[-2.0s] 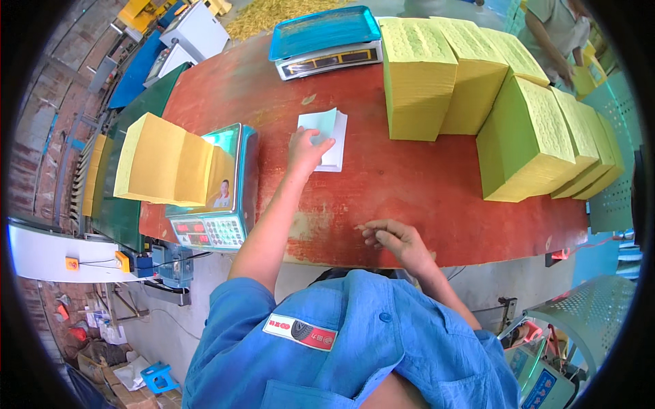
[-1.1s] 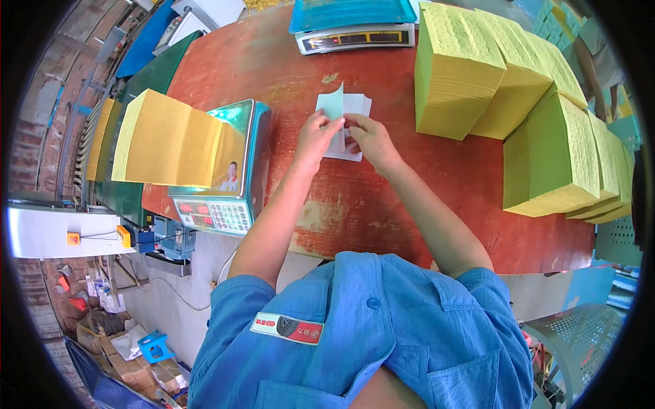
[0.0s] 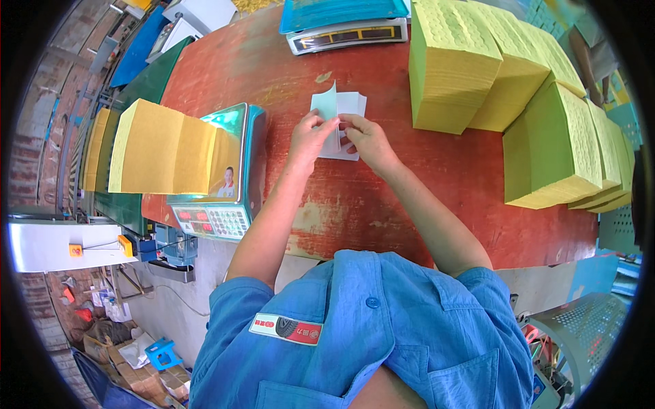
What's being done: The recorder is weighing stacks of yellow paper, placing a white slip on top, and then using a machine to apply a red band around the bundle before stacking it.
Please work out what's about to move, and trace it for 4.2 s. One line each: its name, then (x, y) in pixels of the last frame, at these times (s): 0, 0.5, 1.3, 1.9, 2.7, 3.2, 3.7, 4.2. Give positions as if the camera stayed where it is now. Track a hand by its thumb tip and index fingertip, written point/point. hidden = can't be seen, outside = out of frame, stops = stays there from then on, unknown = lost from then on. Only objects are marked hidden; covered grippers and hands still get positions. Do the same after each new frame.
yellow paper stack: (451, 67) (451, 67) (451, 67) (451, 67) (451, 67) (451, 67) (432, 70) (443, 211)
white paper slip: (324, 105) (320, 109) (436, 24) (439, 2) (436, 23) (437, 26) (422, 31) (423, 200)
white paper slip: (347, 121) (342, 118) (432, 165) (426, 169) (426, 169) (427, 169) (427, 179) (425, 288)
left hand: (337, 118)/(334, 125) (315, 124)/(317, 127) (406, 12)/(398, 3) outside (404, 18)/(403, 14) (409, 7)/(402, 6) (432, 22)/(424, 23) (485, 173)/(482, 152)
right hand: (349, 132)/(339, 118) (342, 124)/(346, 123) (452, 174)/(456, 159) (448, 175)/(449, 163) (447, 175)/(449, 164) (448, 175)/(449, 165) (455, 177)/(452, 166) (438, 281)/(435, 276)

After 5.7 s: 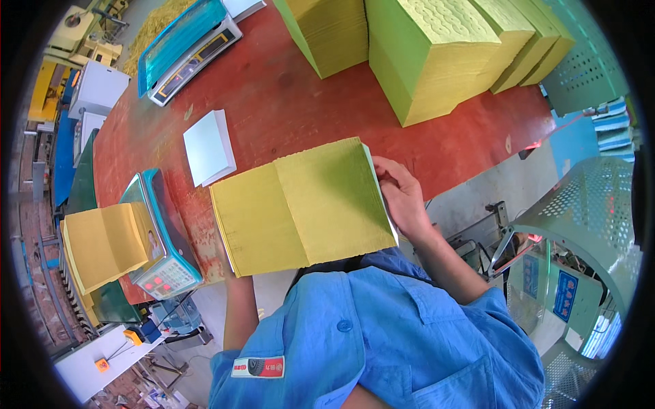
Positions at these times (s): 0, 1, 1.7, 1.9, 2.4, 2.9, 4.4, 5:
yellow paper stack: (302, 208) (303, 210) (303, 209) (303, 210) (302, 208) (301, 209) (455, 342) (466, 336)
white paper slip: (222, 235) (228, 253) hidden hidden hidden hidden hidden hidden
white paper slip: (382, 194) (370, 166) (378, 185) (382, 175) (374, 171) (373, 177) (460, 388) hidden
right hand: (383, 181)/(374, 159) (375, 168)/(378, 172) (391, 198)/(399, 201) (395, 195)/(403, 200) (390, 197)/(399, 199) (389, 201)/(396, 202) (473, 385)/(480, 373) (483, 371)/(487, 360)

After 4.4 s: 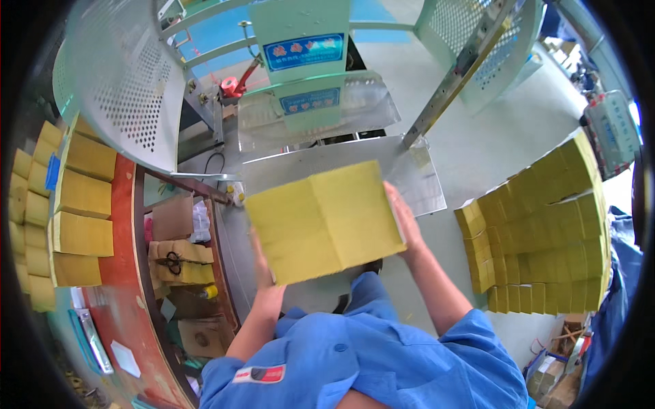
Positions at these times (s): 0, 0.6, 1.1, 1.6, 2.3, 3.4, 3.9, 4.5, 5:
yellow paper stack: (324, 222) (368, 173) (364, 148) (355, 120) (362, 121) (373, 137) (370, 192) (373, 187) (498, 305)
white paper slip: (395, 215) hidden hidden hidden hidden hidden hidden (391, 166) hidden
left hand: (253, 230)/(271, 213) (291, 191)/(306, 186) (306, 161)/(318, 156) (302, 125)/(305, 125) (313, 132)/(317, 131) (323, 162)/(320, 160) (306, 195)/(321, 201) (306, 179)/(313, 179) (470, 270)/(466, 263)
right hand: (389, 192)/(376, 179) (412, 161)/(398, 156) (411, 142)/(397, 137) (396, 117)/(385, 114) (396, 121)/(385, 117) (394, 137)/(383, 136) (408, 167)/(394, 172) (396, 176)/(389, 181) (485, 304)/(477, 295)

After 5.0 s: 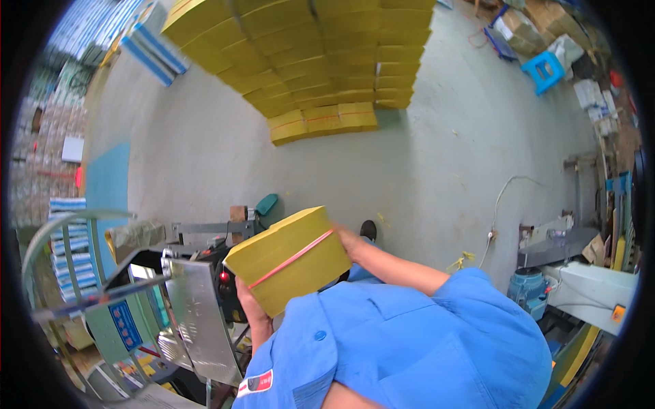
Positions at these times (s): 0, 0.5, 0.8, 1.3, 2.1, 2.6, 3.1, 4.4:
yellow paper stack: (289, 260) (408, 130) (428, 106) (408, 111) (396, 112) (398, 110) (398, 110) hidden
left hand: (249, 274)/(250, 264) (357, 122)/(369, 133) (398, 100)/(396, 110) (389, 113)/(387, 118) (380, 130)/(379, 135) (313, 176)/(308, 179) (322, 153)/(328, 158) outside/(349, 406)
right hand: (318, 225)/(307, 230) (433, 142)/(418, 146) (446, 129)/(437, 130) (421, 116)/(415, 120) (412, 127)/(407, 130) (398, 153)/(398, 144) (395, 123)/(385, 117) (298, 364)/(302, 360)

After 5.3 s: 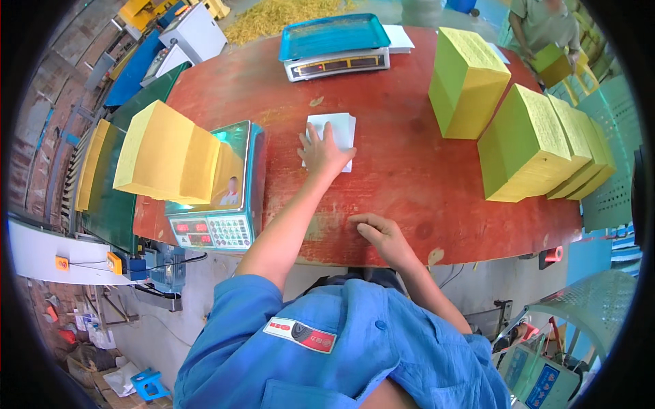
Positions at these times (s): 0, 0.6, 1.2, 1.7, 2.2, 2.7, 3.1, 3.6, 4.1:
white paper slip: (331, 138) (324, 135) (325, 137) (318, 135) (308, 134) (310, 146) (310, 135) (315, 152) (324, 149)
white paper slip: hidden hidden hidden hidden (326, 138) (328, 155) (324, 156) (331, 169) (335, 169)
left hand: (353, 154)/(326, 125) (328, 145)/(322, 143) (323, 142)/(328, 135) (337, 161)/(328, 139) (322, 156)/(311, 135) (319, 181)/(320, 156) (309, 163)/(308, 154) (320, 174)/(324, 174) (331, 167)/(332, 167)
right hand: (361, 228)/(351, 223) (365, 176)/(353, 176) (350, 158)/(346, 149) (349, 161)/(342, 154) (344, 155)/(338, 149) (346, 169)/(342, 160) (344, 157)/(339, 148) (339, 156)/(329, 156) (340, 175)/(336, 161)

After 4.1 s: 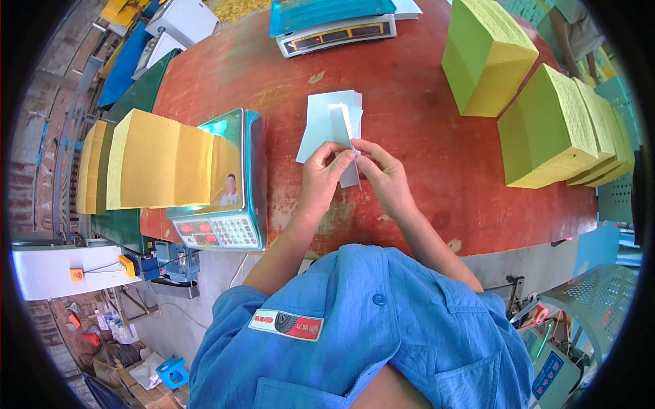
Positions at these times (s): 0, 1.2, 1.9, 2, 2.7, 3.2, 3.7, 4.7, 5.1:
yellow paper stack: (487, 57) (487, 57) (487, 57) (487, 57) (487, 57) (487, 57) (487, 57) (480, 62) (478, 70)
white paper slip: (341, 133) (350, 139) (360, 140) (369, 141) (476, 19) (474, 21) (469, 21) (464, 28) (460, 42)
white paper slip: (354, 153) (368, 140) (384, 146) (397, 148) (446, 177) (447, 170) (443, 138) (454, 133) (458, 144)
left hand: (351, 153)/(351, 152) (351, 155)/(353, 158) (360, 171)/(363, 169) (368, 166)/(372, 165) (468, 9)/(464, 8) (472, 18)/(465, 18) outside (484, 21)/(467, 18) (488, 33)/(471, 32)
right hand: (360, 160)/(355, 144) (370, 154)/(363, 143) (373, 162)/(365, 150) (390, 157)/(380, 149) (462, 177)/(460, 174) (464, 170)/(461, 164) (458, 147)/(457, 146) (474, 131)/(471, 124) (476, 141)/(473, 136)

